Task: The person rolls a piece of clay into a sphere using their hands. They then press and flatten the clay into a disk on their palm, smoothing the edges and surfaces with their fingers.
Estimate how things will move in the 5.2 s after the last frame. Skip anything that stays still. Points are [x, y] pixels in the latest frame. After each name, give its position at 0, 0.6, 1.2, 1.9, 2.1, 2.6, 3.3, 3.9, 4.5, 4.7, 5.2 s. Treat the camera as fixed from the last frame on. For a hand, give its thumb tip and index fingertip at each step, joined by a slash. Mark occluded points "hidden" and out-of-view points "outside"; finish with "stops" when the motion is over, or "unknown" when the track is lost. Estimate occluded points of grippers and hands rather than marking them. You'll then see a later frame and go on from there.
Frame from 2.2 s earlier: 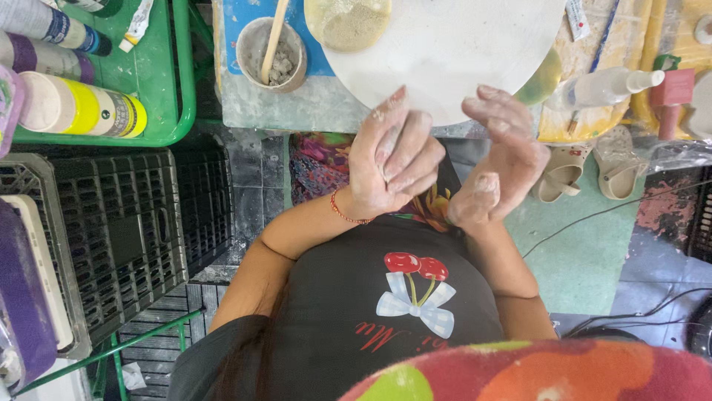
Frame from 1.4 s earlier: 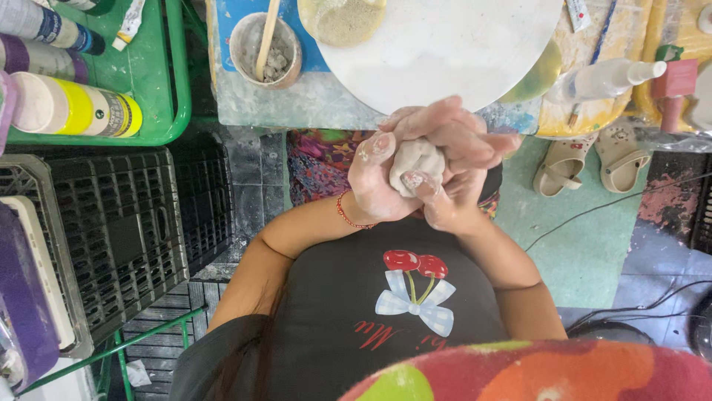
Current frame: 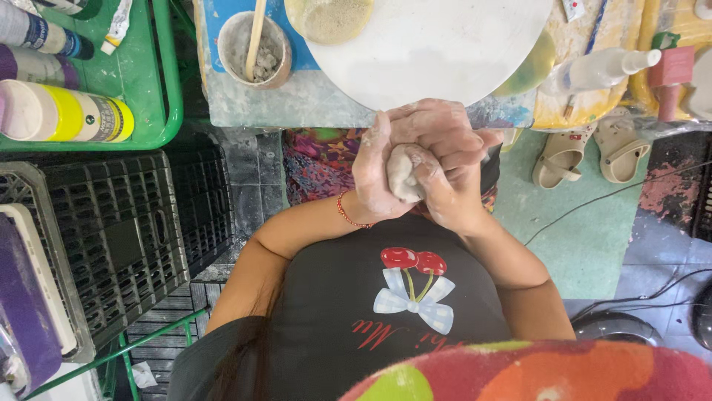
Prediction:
large lump of grey clay: [405, 172] [407, 146] [410, 144] [416, 146] [442, 156] [442, 161] [435, 167] [402, 134] [401, 151] [407, 133] [449, 123]
left hand: [376, 116]/[451, 126] [378, 73]/[391, 132] [375, 73]/[395, 124] [407, 94]/[432, 91] [441, 129]/[469, 65] [449, 144]/[467, 75] [420, 143]/[469, 132] [376, 130]/[390, 93] [409, 138]/[412, 118] [392, 132]/[363, 67] [390, 205]/[346, 115]
right hand: [417, 159]/[421, 122] [448, 174]/[463, 90] [381, 178]/[461, 101] [362, 188]/[469, 93] [404, 181]/[498, 72] [461, 151]/[498, 67] [507, 187]/[545, 99] [416, 176]/[466, 58] [407, 177]/[427, 60] [407, 170]/[423, 77] [456, 142]/[464, 94]

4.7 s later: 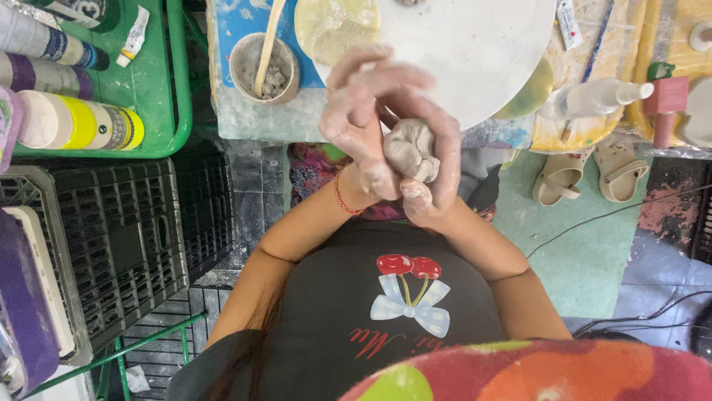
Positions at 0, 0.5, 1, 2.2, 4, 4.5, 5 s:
large lump of grey clay: [411, 150] [451, 143] [437, 162] [370, 146] hidden hidden hidden
left hand: [398, 151]/[372, 89] [393, 219]/[355, 133] [380, 99]/[451, 56] [352, 103]/[370, 159] [270, 93]/[270, 35] [220, 35]/outside [186, 5]/outside
right hand: [410, 186]/[427, 99] [458, 161]/[465, 116] [436, 184]/[475, 145] [451, 154]/[429, 73] unknown

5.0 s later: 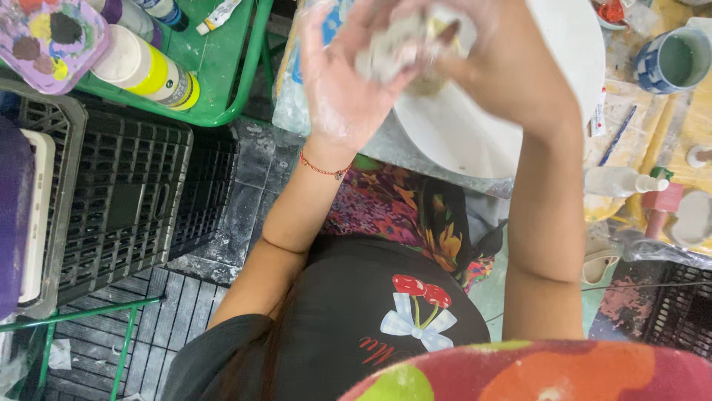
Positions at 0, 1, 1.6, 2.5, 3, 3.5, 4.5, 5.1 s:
large lump of grey clay: hidden [418, 154] [430, 186] [435, 185] [443, 182] [436, 185] [554, 181] [545, 177]
left hand: [315, 20]/outside [414, 88]/[397, 155] [403, 116]/[482, 125] [405, 125]/[459, 144] [417, 121]/[478, 108] [418, 110]/[415, 183] [432, 117]/[499, 90] [437, 121]/[483, 100]

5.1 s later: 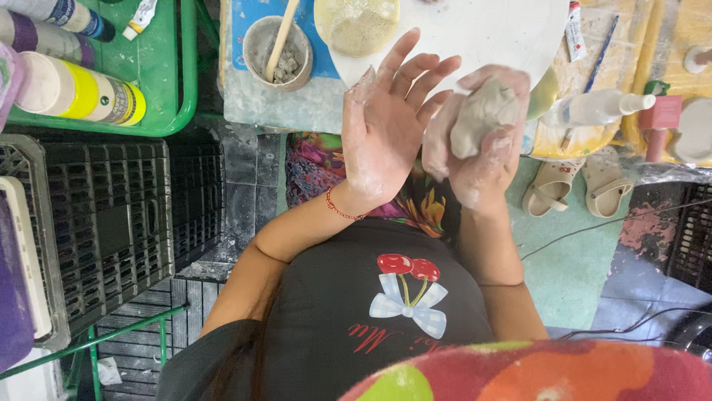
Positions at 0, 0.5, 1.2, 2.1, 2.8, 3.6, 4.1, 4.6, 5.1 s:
large lump of grey clay: [484, 116] [447, 147] [399, 108] [381, 138] [506, 90] [426, 137] [399, 157] [430, 174] [411, 150]
left hand: [365, 76]/[416, 41] [356, 99]/[417, 47] [427, 109]/[431, 58] [372, 95]/[370, 154] [335, 144]/[385, 42] [384, 79]/[465, 96] [368, 83]/[382, 156] [416, 162]/[426, 178] [404, 135]/outside
right hand: [501, 135]/[472, 92] [448, 144]/[450, 120] [520, 215]/[546, 108] [507, 190]/[487, 115] [497, 101]/[520, 56] [405, 193]/[420, 127] [488, 227]/[456, 153] [468, 145]/[448, 57] [398, 177]/[447, 69]

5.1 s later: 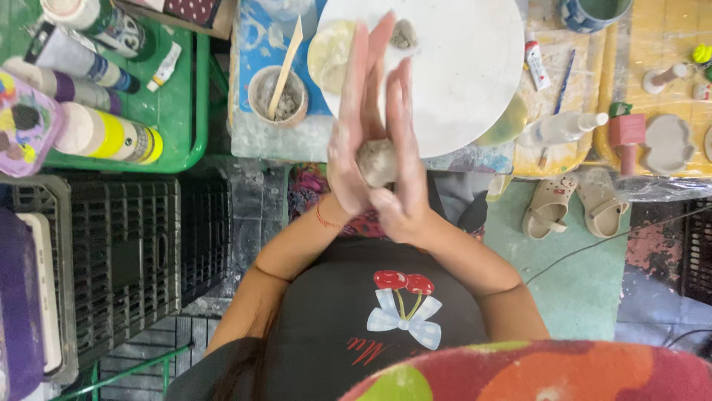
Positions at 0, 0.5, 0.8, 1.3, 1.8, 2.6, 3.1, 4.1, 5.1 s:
large lump of grey clay: [377, 163] [488, 135] [408, 153] [380, 154] [461, 162] [397, 143] [425, 166] [400, 149] [491, 145]
left hand: [365, 148]/[349, 49] [353, 161]/[338, 80] [373, 84]/[444, 77] [354, 97]/[363, 151] [350, 193]/[352, 92] [389, 91]/[384, 147] [392, 152]/[427, 150] [367, 90]/[439, 126] [357, 101]/[441, 73]
right hand: [369, 186]/[399, 100] [520, 115]/[483, 150] [403, 169]/[401, 138] [415, 197]/[402, 120] [489, 159]/[442, 175] [423, 190]/[460, 84] [466, 189]/[472, 79] [399, 206]/[404, 115] [457, 135]/[480, 111]

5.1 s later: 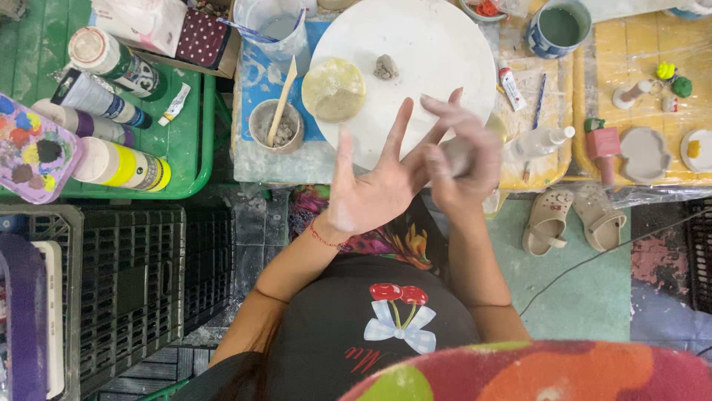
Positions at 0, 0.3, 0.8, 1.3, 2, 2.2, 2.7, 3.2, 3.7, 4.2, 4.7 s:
large lump of grey clay: [457, 157] [488, 153] [403, 161] [380, 183] [443, 172] [449, 176] [377, 172] [382, 174] [441, 179] [397, 173] [359, 200]
left hand: [338, 127]/[411, 99] [351, 140]/[385, 99] [367, 120]/[415, 112] [371, 127]/[367, 182] [346, 168]/[339, 104] [363, 129]/[402, 97] [355, 116]/[370, 161] [365, 132]/[384, 159] [355, 158]/[388, 113] [364, 127]/[425, 114] [315, 165]/[343, 84]
right hand: [426, 150]/[444, 129] [557, 128]/[493, 152] [416, 184]/[395, 150] [438, 183]/[397, 129] [467, 137]/[446, 176] [447, 169]/[433, 176] [374, 199]/[405, 124] [412, 186]/[407, 118] [522, 210]/[433, 188] [405, 196]/[421, 127] [370, 225]/[395, 146]

